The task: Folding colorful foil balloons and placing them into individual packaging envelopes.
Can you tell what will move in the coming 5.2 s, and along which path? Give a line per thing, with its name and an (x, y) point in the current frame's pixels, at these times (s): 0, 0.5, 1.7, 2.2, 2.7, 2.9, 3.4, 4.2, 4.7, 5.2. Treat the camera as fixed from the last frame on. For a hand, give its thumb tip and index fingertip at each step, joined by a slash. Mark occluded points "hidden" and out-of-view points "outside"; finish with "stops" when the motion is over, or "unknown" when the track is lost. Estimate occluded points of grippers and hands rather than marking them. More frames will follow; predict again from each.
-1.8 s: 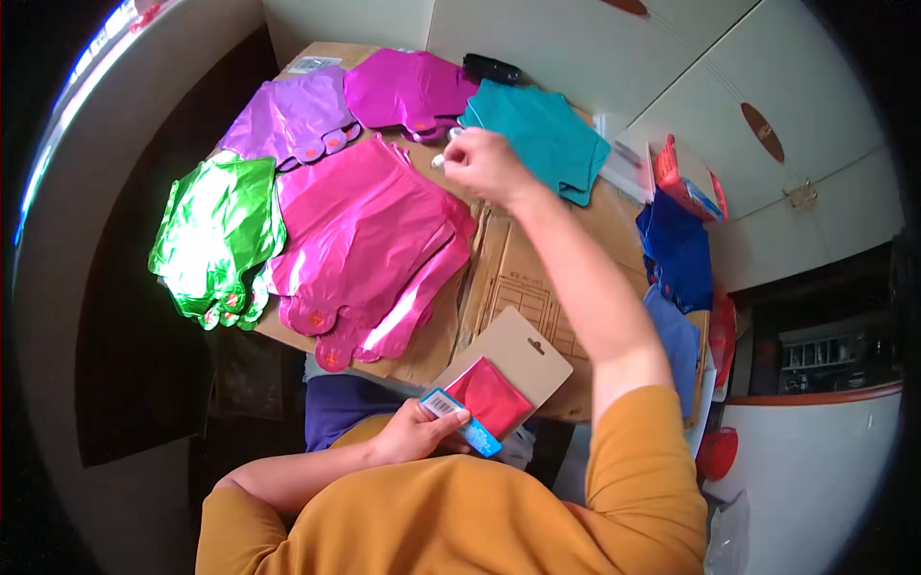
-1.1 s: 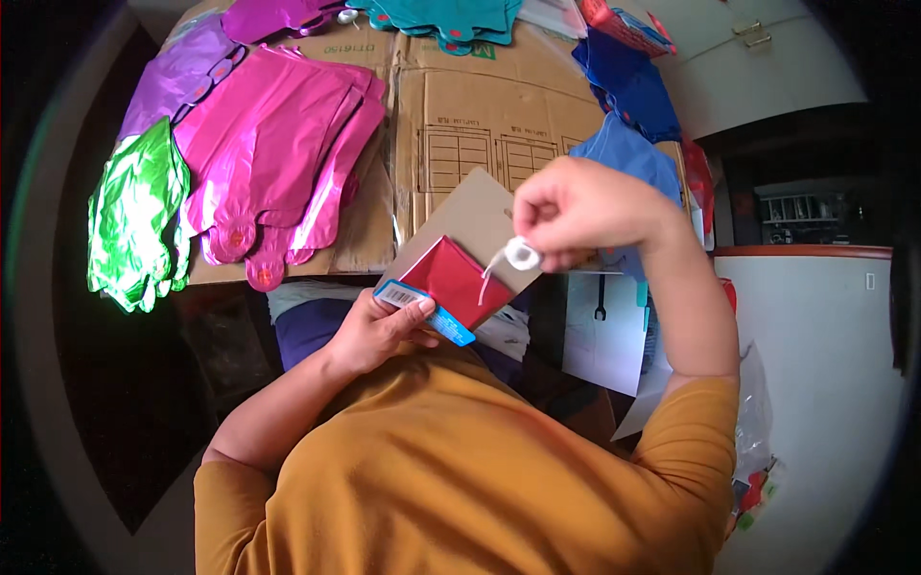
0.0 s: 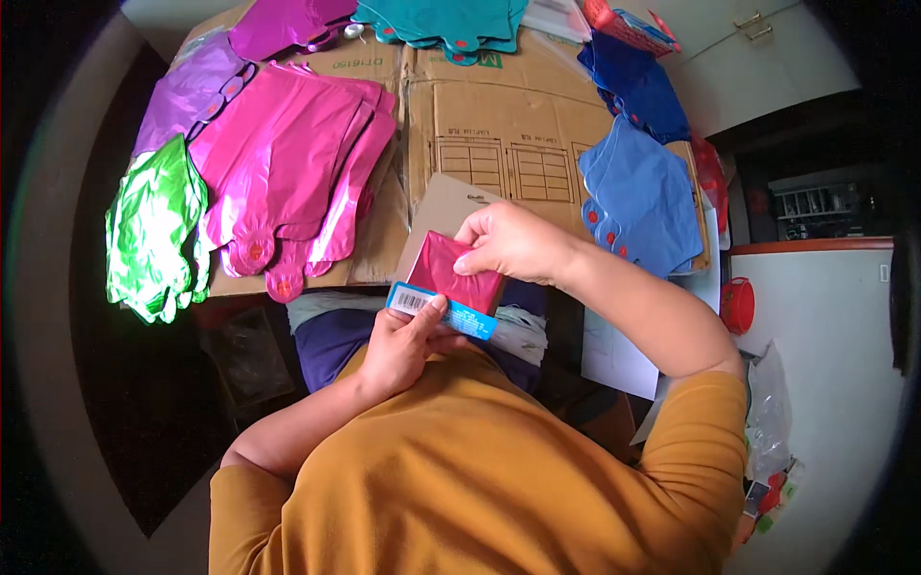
backing card with folded pink foil balloon: (455, 260) (455, 264) (460, 249) (420, 281) (408, 287) (430, 283) (475, 290) (465, 291) (467, 310) (481, 286)
clear plastic packaging sleeve: hidden hidden (572, 2) (569, 107) (470, 189) (470, 189) (470, 189) (467, 186) (479, 202) (495, 191)
left hand: (436, 299)/(450, 301) (435, 296)/(445, 310) (430, 290)/(440, 311) (398, 329)/(404, 335) (385, 332)/(398, 343) (410, 323)/(419, 337) (426, 336)/(435, 339) (411, 207)/(417, 186) (429, 211)/(428, 203) (443, 221)/(448, 214)
right hand: (456, 270)/(454, 261) (469, 270)/(491, 231) (592, 16)/(590, 16) (582, 126)/(572, 126) (561, 205)/(544, 215) (512, 312)/(488, 313) (476, 322)/(470, 317) (495, 313)/(488, 308) (499, 326)/(494, 327) (501, 305)/(500, 307)

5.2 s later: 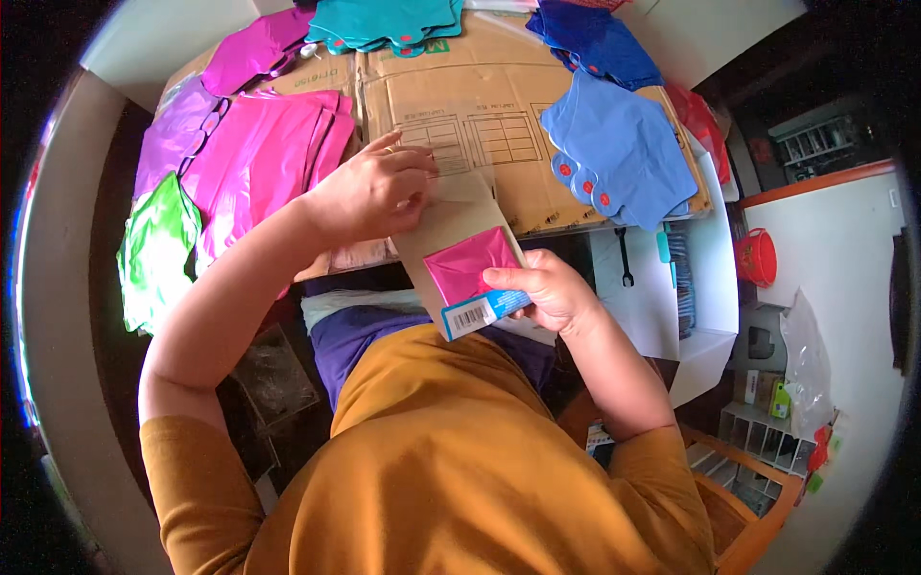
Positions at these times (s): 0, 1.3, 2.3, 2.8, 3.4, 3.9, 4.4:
backing card with folded pink foil balloon: (462, 257) (455, 249) (445, 251) (436, 253) (435, 243) (419, 221) (419, 219)
clear plastic packaging sleeve: (439, 152) (438, 148) (433, 215) (427, 233) (419, 237) (396, 224) (398, 223)
left hand: (416, 200)/(418, 193) (407, 212)/(410, 201) (442, 249)/(447, 234) (397, 302)/(403, 300) (423, 261)/(433, 264) (414, 257)/(432, 246) (427, 274)/(444, 260)
right hand: (485, 272)/(486, 275) (468, 268)/(464, 278) (444, 274)/(437, 250) (448, 272)/(442, 257) (472, 303)/(464, 278) (464, 269)/(456, 254) (455, 274)/(448, 251)

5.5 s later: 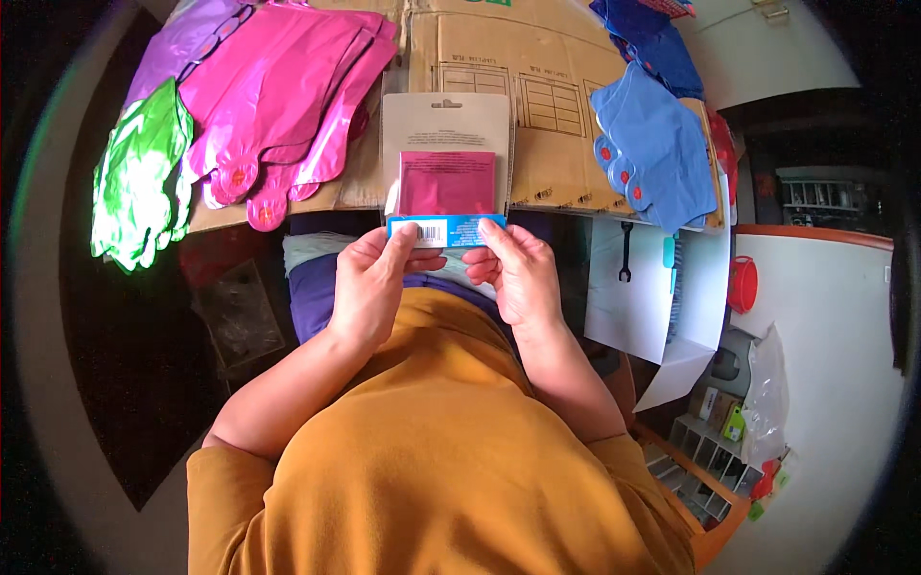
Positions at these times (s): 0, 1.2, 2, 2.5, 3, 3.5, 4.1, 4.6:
backing card with folded pink foil balloon: (448, 171) (461, 173) (465, 185) (463, 183) (453, 181) (444, 186) (437, 181) (443, 169)
clear plastic packaging sleeve: (448, 167) (461, 168) (465, 180) (463, 179) (453, 178) (444, 183) (437, 178) (443, 169)
left hand: (410, 226)/(425, 233) (419, 231)/(437, 229) (430, 239)/(436, 243) (431, 233)/(415, 232) (410, 216)/(396, 213) (394, 233)/(402, 226) (407, 257)/(416, 246) (409, 235)/(423, 236)
right hand: (488, 218)/(477, 233) (483, 231)/(473, 226) (478, 244)/(469, 240) (468, 243)/(460, 237) (449, 246)/(441, 229) (431, 249)/(431, 238) (449, 248)/(437, 250) (462, 237)/(448, 236)

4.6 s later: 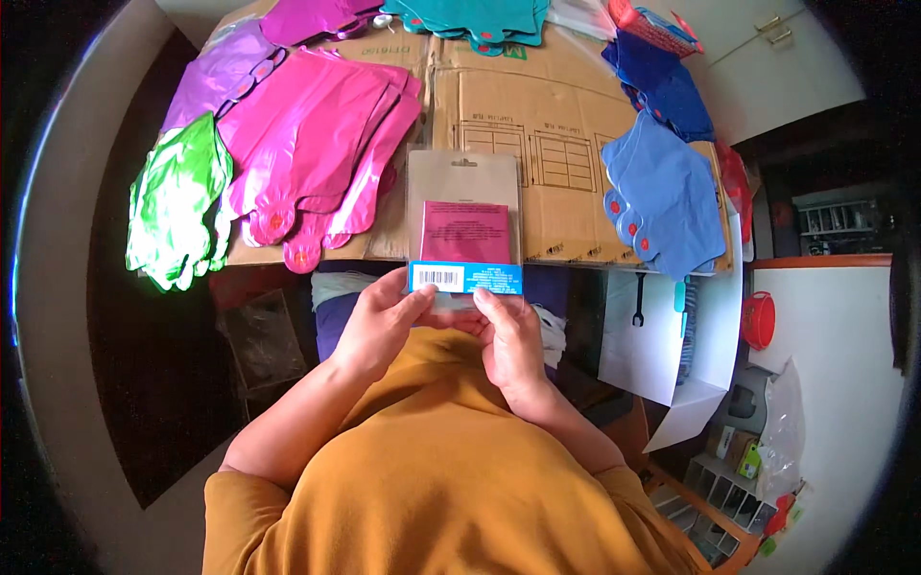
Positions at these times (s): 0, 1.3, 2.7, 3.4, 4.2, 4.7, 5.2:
backing card with folded pink foil balloon: (465, 223) (472, 235) (484, 208) (498, 191) (494, 177) stops
clear plastic packaging sleeve: (465, 223) (472, 235) (484, 208) (498, 191) (494, 177) stops
thin translucent straw: hidden hidden hidden hidden hidden (590, 39) (557, 280)
left hand: (431, 284)/(445, 284) (473, 160)/(468, 164) (485, 259)/(497, 206) (493, 259)/(510, 223) (485, 248)/(491, 219) (485, 239)/(490, 217) (480, 239)/(492, 218)
right hand: (480, 287)/(468, 286) (497, 301)/(490, 299) (501, 269)/(499, 285) (509, 257)/(499, 281) (593, 64)/(591, 60) (610, 60)/(613, 57) (589, 302)/(594, 293)

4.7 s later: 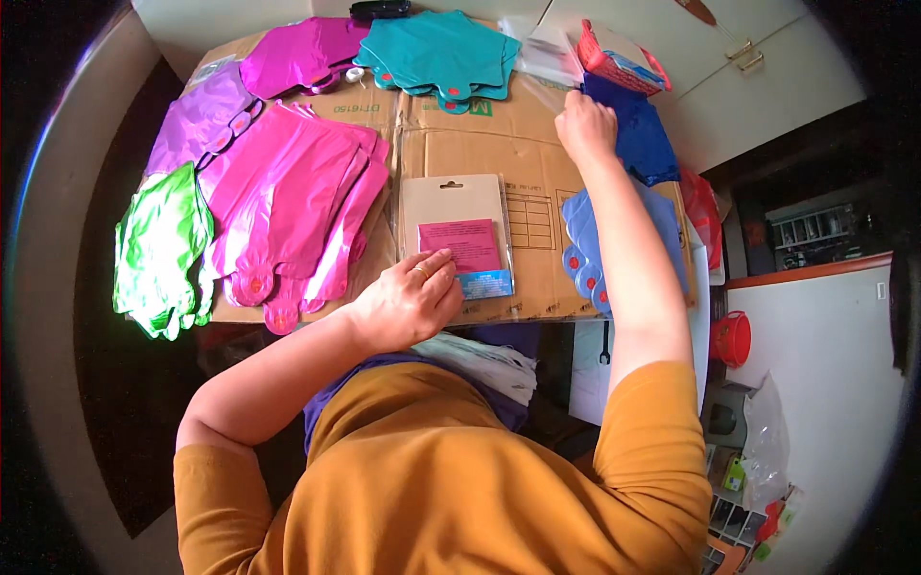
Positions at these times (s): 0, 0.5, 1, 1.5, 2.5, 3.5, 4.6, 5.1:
thin translucent straw: (550, 86) (515, 337) (504, 276) (501, 242) stops
thin adhesive backing strip: hidden hidden hidden hidden (480, 321) (480, 321) (480, 322) (474, 420)
left hand: (444, 302)/(449, 281) (440, 301)/(451, 282) (443, 305)/(453, 284) (438, 304)/(458, 285) (428, 314)/(463, 292) (429, 319)/(461, 293) (428, 314)/(463, 292) (420, 313)/(460, 293)
right hand: (569, 108)/(572, 104) (546, 353)/(549, 346) (499, 325)/(511, 308) (518, 278)/(528, 271) (521, 318)/(529, 318) (515, 365)/(521, 363) (517, 322)/(523, 315) (524, 422)/(534, 424)

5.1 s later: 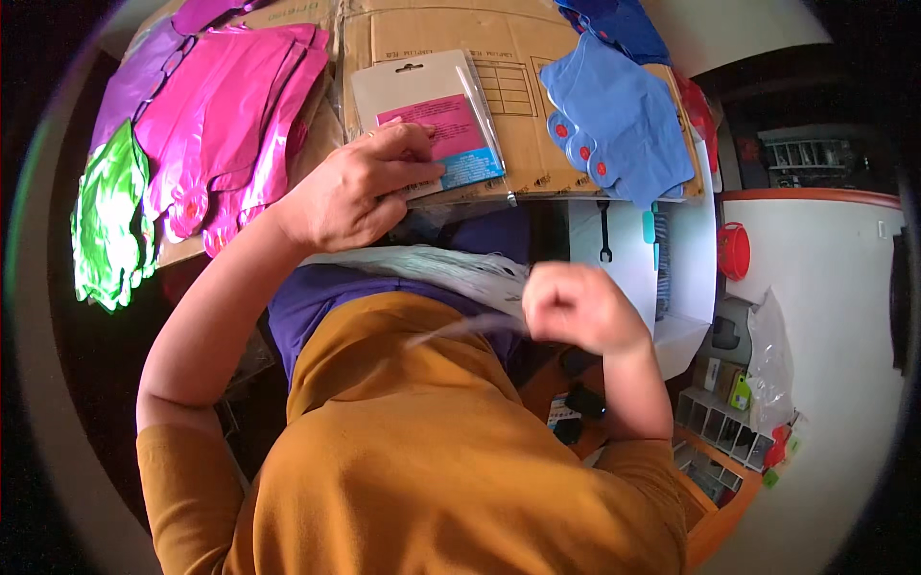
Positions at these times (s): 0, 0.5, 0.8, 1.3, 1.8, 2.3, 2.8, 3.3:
backing card with folded pink foil balloon: (427, 122) (427, 122) (426, 135) (427, 136) (441, 156) (456, 37) (482, 60) (712, 206)
clear plastic packaging sleeve: (427, 122) (427, 122) (426, 135) (427, 136) (441, 156) (457, 33) (483, 56) (712, 206)
thin translucent straw: (478, 106) (478, 106) (478, 120) (482, 123) (494, 156) (533, 28) (558, 63) hidden
left hand: (385, 199)/(433, 170) (387, 255)/(407, 203) (398, 210)/(395, 197) (377, 198)/(417, 151) (379, 213)/(419, 179) (417, 91)/(417, 76) (438, 114)/(429, 106) (359, 210)/(394, 217)
right hand: (526, 325)/(540, 328) (557, 258)/(552, 206) (486, 201)/(485, 176) (490, 189)/(512, 150) (468, 205)/(456, 217) (520, 111)/(514, 115) (540, 94)/(518, 96) (704, 247)/(700, 248)

